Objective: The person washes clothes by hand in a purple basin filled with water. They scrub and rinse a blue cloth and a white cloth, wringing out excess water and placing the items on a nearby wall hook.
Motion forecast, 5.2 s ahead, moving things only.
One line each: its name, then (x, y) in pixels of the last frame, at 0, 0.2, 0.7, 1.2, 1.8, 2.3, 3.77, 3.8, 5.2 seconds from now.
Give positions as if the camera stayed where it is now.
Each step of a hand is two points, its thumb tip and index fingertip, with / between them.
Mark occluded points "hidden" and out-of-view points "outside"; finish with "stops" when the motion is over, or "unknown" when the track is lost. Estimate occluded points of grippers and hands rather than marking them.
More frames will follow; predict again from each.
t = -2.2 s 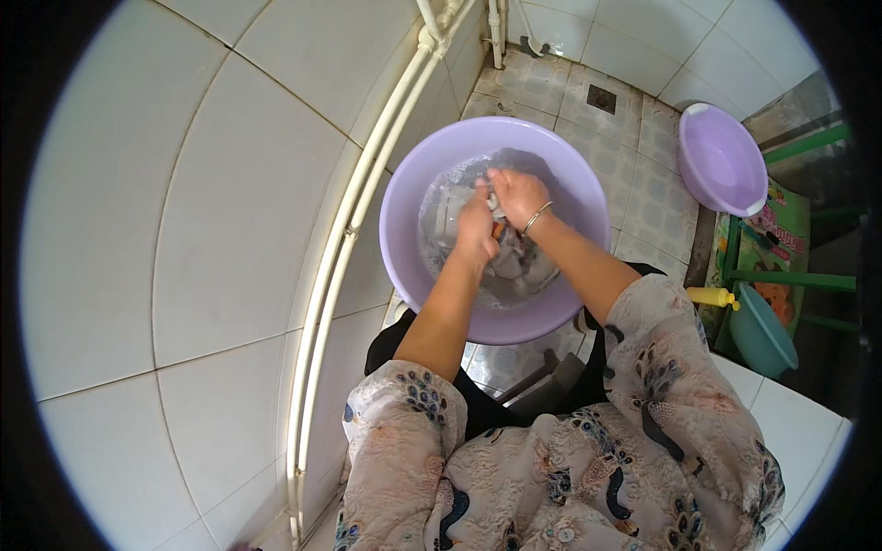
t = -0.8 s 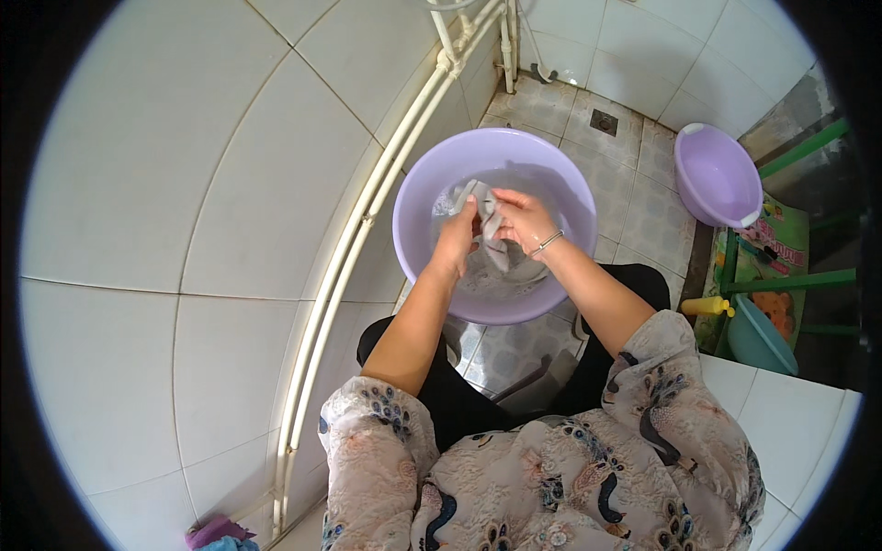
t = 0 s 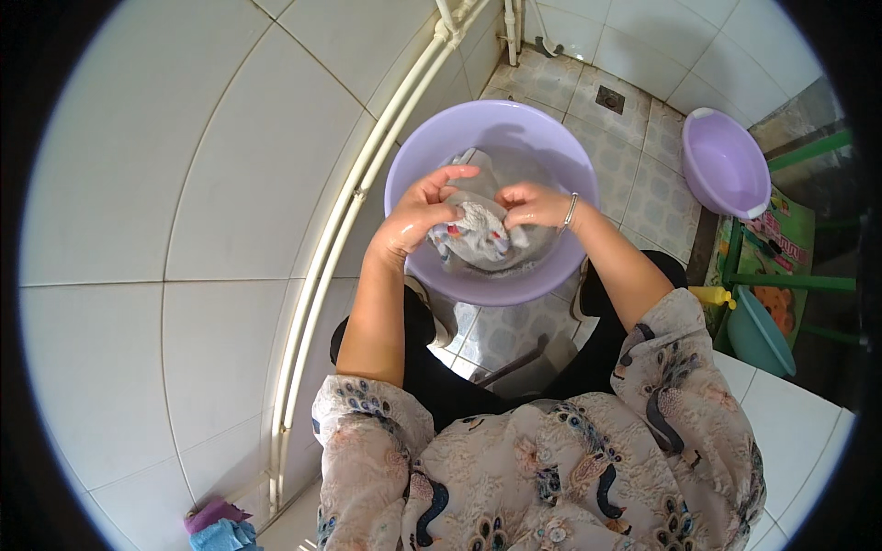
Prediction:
white cloth with colored stripe: (480, 230) (486, 231) (498, 185) (488, 225) (496, 245) (492, 205) (510, 224) (509, 227) (497, 221)
left hand: (460, 215)/(478, 174) (456, 218)/(467, 183) (431, 181)/(437, 184) (448, 208)/(448, 205) (473, 221)/(474, 218) (432, 170)/(444, 175) (487, 163)/(503, 190) (476, 163)/(496, 187) (459, 173)/(470, 182)
right hand: (507, 225)/(493, 221) (508, 204)/(499, 203) (510, 132)/(506, 129) (478, 198)/(484, 191) (518, 231)/(528, 230) (517, 159)/(515, 157) (491, 153)/(500, 172) (481, 161)/(490, 177) (489, 162)/(494, 178)

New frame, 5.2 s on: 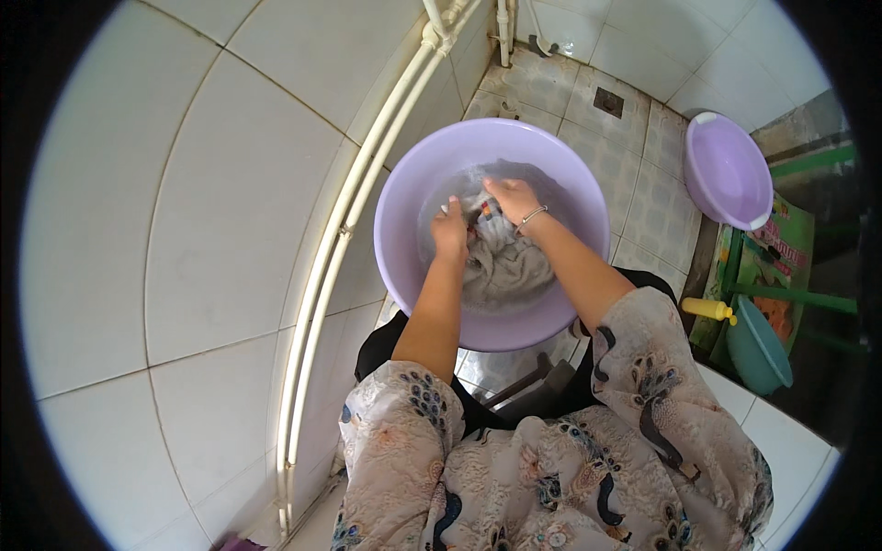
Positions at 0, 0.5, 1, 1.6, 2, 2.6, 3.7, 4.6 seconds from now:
white cloth with colored stripe: (498, 248) (499, 271) (503, 255) (489, 295) (532, 251) (534, 249) (491, 247) (542, 246)
left hand: (456, 195)/(468, 205) (469, 190)/(486, 207) (465, 201)/(472, 210) (463, 208)/(483, 221) (452, 206)/(480, 213) (472, 203)/(491, 219) (452, 198)/(466, 211) (462, 194)/(478, 208)
right hand: (489, 183)/(494, 199) (472, 196)/(485, 210) (498, 191)/(505, 198) (473, 235)/(480, 225) (452, 229)/(467, 230) (461, 228)/(465, 214) (489, 199)/(500, 210) (467, 213)/(484, 222)

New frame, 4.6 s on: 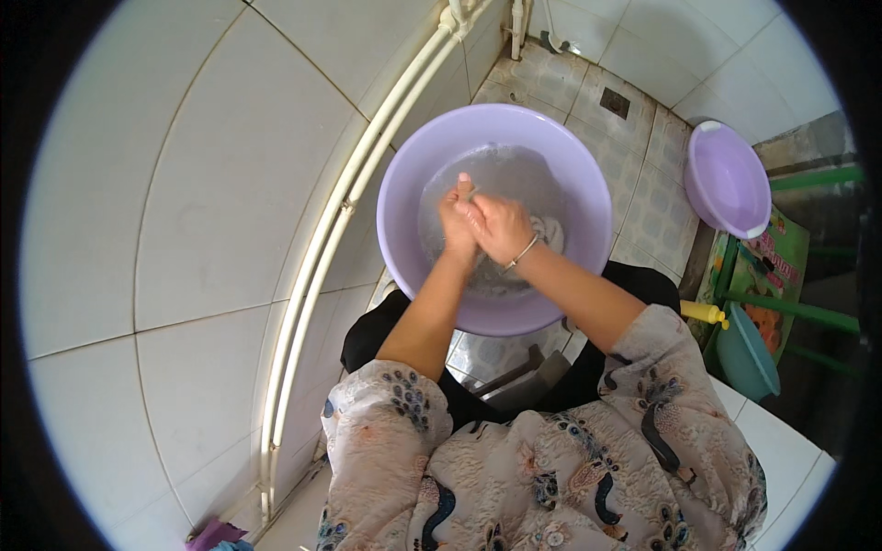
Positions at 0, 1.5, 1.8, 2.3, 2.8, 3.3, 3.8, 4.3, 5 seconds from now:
white cloth with colored stripe: (543, 234) (501, 246) (501, 226) (512, 236) (507, 231) (492, 249) (518, 252) (538, 236) (503, 233)
left hand: (466, 179)/(480, 194) (475, 209)/(472, 208) (468, 178)/(480, 176) (496, 204)/(502, 186) (495, 191)/(501, 178) (467, 168)/(484, 183) (481, 176)/(499, 204) (463, 176)/(483, 198) (470, 181)/(476, 190)
right hand: (470, 196)/(486, 207) (499, 200)/(506, 201) (507, 154)/(499, 165) (503, 164)/(508, 179) (502, 160)/(500, 169) (484, 174)/(489, 186) (486, 164)/(497, 184) (465, 195)/(471, 203) (500, 176)/(502, 187)

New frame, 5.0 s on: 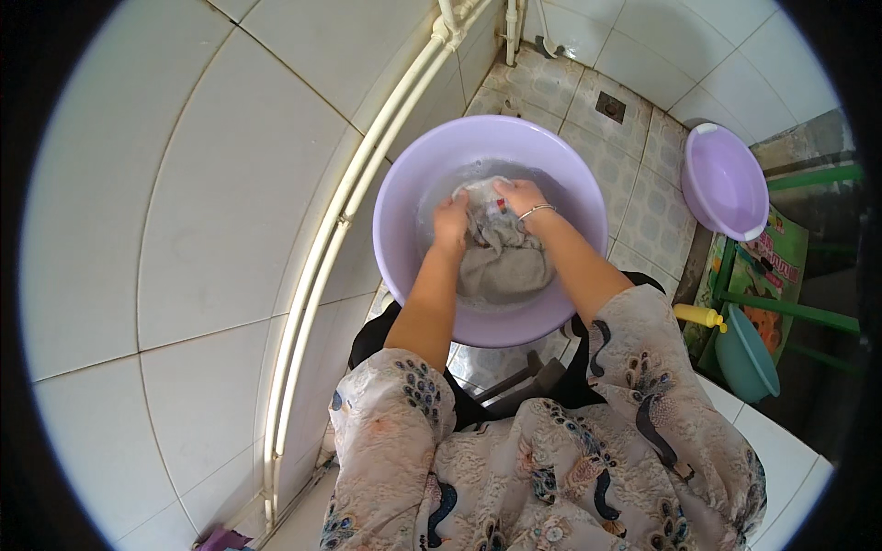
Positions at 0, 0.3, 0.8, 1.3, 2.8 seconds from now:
white cloth with colored stripe: (499, 242) (498, 271) (510, 258) (500, 244) (490, 240)
left hand: (464, 192)/(471, 200) (459, 179)/(476, 195) (473, 186)/(495, 203) (489, 226)/(493, 214) (486, 220)/(493, 210)
right hand: (494, 185)/(497, 196) (468, 190)/(476, 198) (484, 174)/(492, 192) (505, 177)/(502, 204) (495, 216)/(497, 208)

